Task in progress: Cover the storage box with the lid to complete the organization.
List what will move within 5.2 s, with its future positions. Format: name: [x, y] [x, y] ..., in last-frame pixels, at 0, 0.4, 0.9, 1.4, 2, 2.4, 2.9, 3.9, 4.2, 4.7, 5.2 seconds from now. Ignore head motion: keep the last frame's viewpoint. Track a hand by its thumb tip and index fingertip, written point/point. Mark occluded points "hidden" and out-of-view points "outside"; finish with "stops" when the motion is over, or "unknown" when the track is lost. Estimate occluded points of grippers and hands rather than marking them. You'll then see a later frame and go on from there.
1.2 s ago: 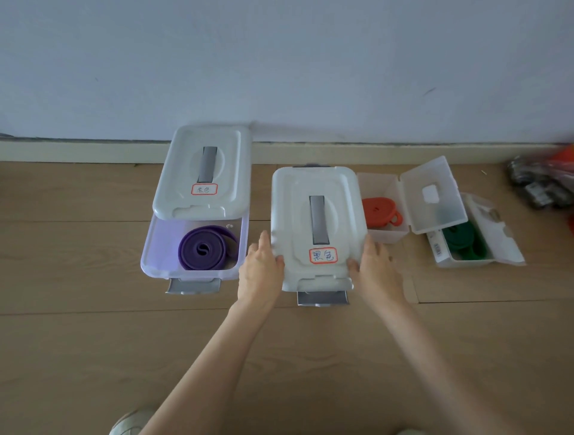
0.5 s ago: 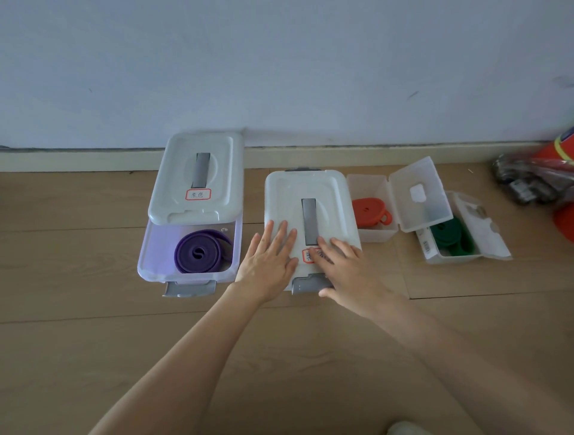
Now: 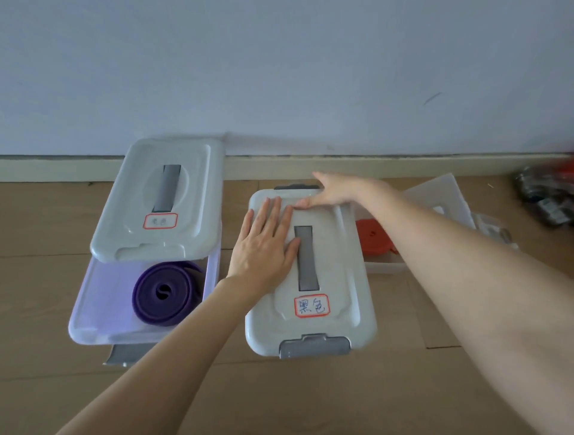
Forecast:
white lid with grey handle and 紫色 label: [163, 196] [163, 196] [158, 198] [162, 247] [197, 264] [212, 264] [202, 263] [158, 258] stops
translucent hinged box with red band: [422, 215] [422, 215] [422, 215] [422, 215] [422, 215] [422, 215] [422, 215] [418, 251] [411, 247] stops
left hand: [295, 233]/[285, 197] [284, 220]/[276, 189] [104, 224]/[94, 206] [104, 287]/[87, 258] [135, 315]/[117, 281] [176, 240]/[160, 202] [195, 232]/[179, 195] [391, 230]/[402, 247] [394, 253]/[388, 254] [396, 252]/[389, 254] [390, 240]/[373, 228]
right hand: [290, 205]/[309, 177] [290, 198]/[297, 182] [193, 215]/[205, 181] [172, 275]/[185, 231] [175, 358]/[153, 309] [180, 205]/[203, 168] [215, 180]/[230, 164] [414, 274]/[420, 233] [405, 283]/[415, 242] [407, 284]/[419, 244] [408, 301]/[410, 256]

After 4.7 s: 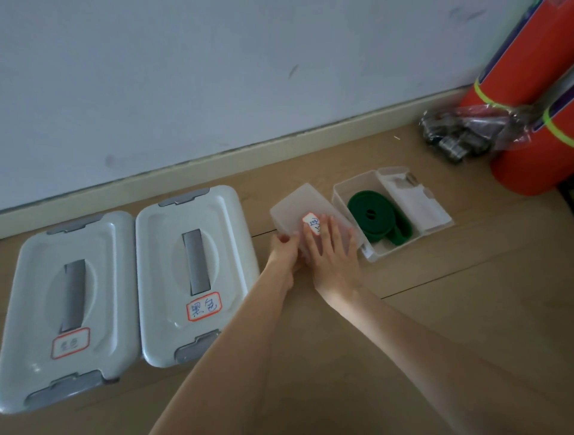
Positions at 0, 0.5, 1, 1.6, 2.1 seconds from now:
translucent hinged box with red band: [309, 222] [313, 224] [321, 226] [293, 226] [293, 226]
clear hinged box with green band: [388, 213] [388, 213] [387, 206] [368, 212] [359, 211]
left hand: [297, 230]/[293, 234] [291, 220]/[278, 212] [296, 215]/[287, 197] [349, 195]/[337, 188] [349, 213]/[331, 211]
right hand: [315, 257]/[309, 219] [322, 273]/[304, 232] [371, 236]/[381, 208] [381, 240]/[393, 205] [357, 243]/[359, 206]

